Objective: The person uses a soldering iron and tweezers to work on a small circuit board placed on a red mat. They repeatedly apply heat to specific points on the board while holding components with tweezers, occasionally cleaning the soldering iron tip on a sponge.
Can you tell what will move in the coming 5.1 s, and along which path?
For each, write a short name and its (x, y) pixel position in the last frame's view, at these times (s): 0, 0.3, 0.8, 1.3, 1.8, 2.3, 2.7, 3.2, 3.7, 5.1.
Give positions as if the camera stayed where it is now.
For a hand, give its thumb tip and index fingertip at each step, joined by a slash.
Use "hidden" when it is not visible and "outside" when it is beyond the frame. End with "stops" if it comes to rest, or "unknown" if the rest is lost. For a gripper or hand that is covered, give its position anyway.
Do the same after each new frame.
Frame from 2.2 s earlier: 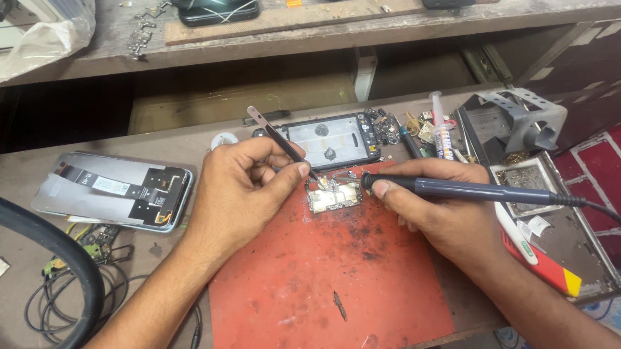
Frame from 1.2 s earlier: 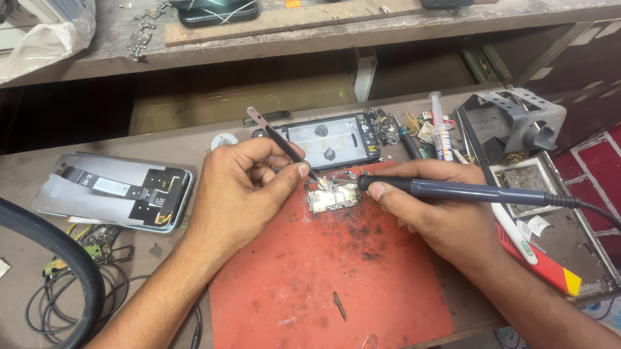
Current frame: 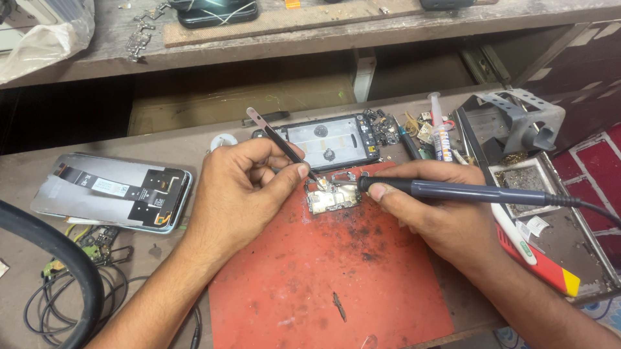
blue-grey soldering iron: (446, 191) (447, 190) (449, 190) (452, 190) (464, 188) (473, 186) stops
dark metal tweezers: (283, 145) (282, 145) (282, 146) (282, 146) (277, 129) (319, 152) (326, 150) (304, 143) (309, 187) (344, 181)
left hand: (300, 170)/(298, 171) (299, 171)/(298, 168) (298, 170)/(297, 169) (299, 169)/(297, 170) (297, 158)/(300, 142) (327, 166)/(325, 156) (333, 168)/(322, 157) (319, 161)/(304, 162) (315, 207)/(312, 198) (349, 195)/(339, 183)
right hand: (378, 191)/(377, 180) (379, 191)/(378, 181) (379, 190)/(379, 181) (382, 187)/(378, 177) (407, 175)/(406, 153) (416, 170)/(416, 146) stops

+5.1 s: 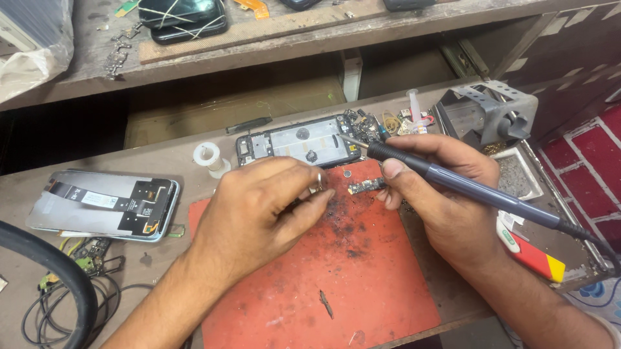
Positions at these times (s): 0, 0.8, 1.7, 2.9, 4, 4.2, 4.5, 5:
blue-grey soldering iron: (447, 179) (440, 185) (438, 180) (425, 180) stops
dark metal tweezers: (319, 182) (265, 159) (258, 156) (271, 163) stops
left hand: (324, 196)/(314, 185) (276, 171)/(279, 161) (271, 169)/(269, 160) (282, 177)/(282, 165) stops
right hand: (390, 167)/(388, 143) (373, 185)/(367, 170) (372, 173)/(370, 164) (362, 180)/(359, 173) stops

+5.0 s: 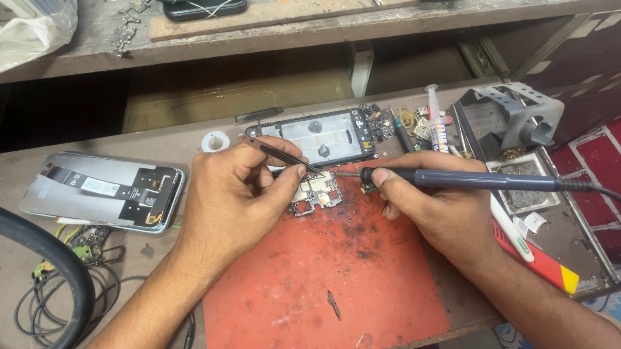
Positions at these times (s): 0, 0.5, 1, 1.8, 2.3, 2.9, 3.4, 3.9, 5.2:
blue-grey soldering iron: (448, 179) (449, 179) (447, 180) (451, 179) (496, 175) (567, 138) outside (618, 156) outside
dark metal tweezers: (281, 155) (281, 156) (280, 156) (281, 156) (272, 142) (332, 71) (489, 77) (512, 67) (528, 90)
left hand: (294, 171)/(294, 158) (294, 171)/(295, 158) (294, 172)/(294, 159) (294, 171)/(294, 159) (289, 157)/(285, 152) (355, 106)/(367, 88) (452, 115)/(481, 70) (472, 99)/(497, 59) (484, 125)/(517, 68)
right hand: (382, 176)/(377, 173) (383, 175)/(378, 171) (382, 175)/(378, 173) (383, 173)/(379, 173) (426, 156)/(412, 145) (539, 123)/(520, 142) (552, 133)/(549, 122) (527, 118)/(532, 107) (553, 138)/(556, 126)

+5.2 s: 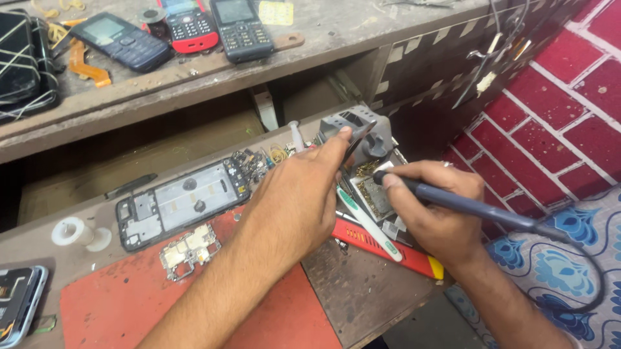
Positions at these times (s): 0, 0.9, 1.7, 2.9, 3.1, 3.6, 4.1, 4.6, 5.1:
blue-grey soldering iron: (449, 200) (460, 203) (468, 204) (459, 196) (463, 201) (467, 201) (462, 196) (467, 195) (476, 197)
dark metal tweezers: (353, 145) (371, 147) (378, 145) stops
left hand: (328, 177)/(342, 129) (344, 179)/(360, 127) (350, 179)/(368, 127) (344, 178)/(365, 125) stops
right hand: (388, 177)/(390, 165) (405, 178)/(407, 166) (415, 173)/(417, 166) (410, 173)/(413, 159) (411, 176)/(413, 162) (413, 174)/(413, 165) (411, 172)/(414, 159) (414, 172)/(414, 162) (428, 172)/(424, 170)

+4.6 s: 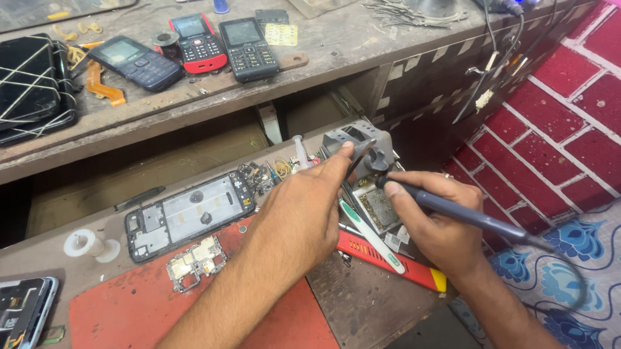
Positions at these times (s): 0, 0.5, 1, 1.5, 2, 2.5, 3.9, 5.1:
blue-grey soldering iron: (444, 206) (453, 206) (489, 186) (391, 218) (350, 245) (329, 247) (316, 247) (306, 247)
dark metal tweezers: (355, 161) (354, 160) (319, 154) (194, 188) (187, 204) (180, 210) (173, 221) (162, 228)
left hand: (330, 194)/(344, 143) (328, 196)/(344, 145) (314, 185)/(321, 151) (206, 206)/(207, 192) (198, 222)/(200, 210) (192, 226)/(194, 216) (186, 234)/(185, 227) (176, 241)/(177, 235)
right hand: (393, 186)/(394, 175) (407, 184)/(403, 183) (461, 161)/(435, 172) (340, 219)/(330, 206) (293, 246)/(289, 226) (273, 248)/(271, 231) (266, 250)/(263, 234) (258, 255)/(255, 239)

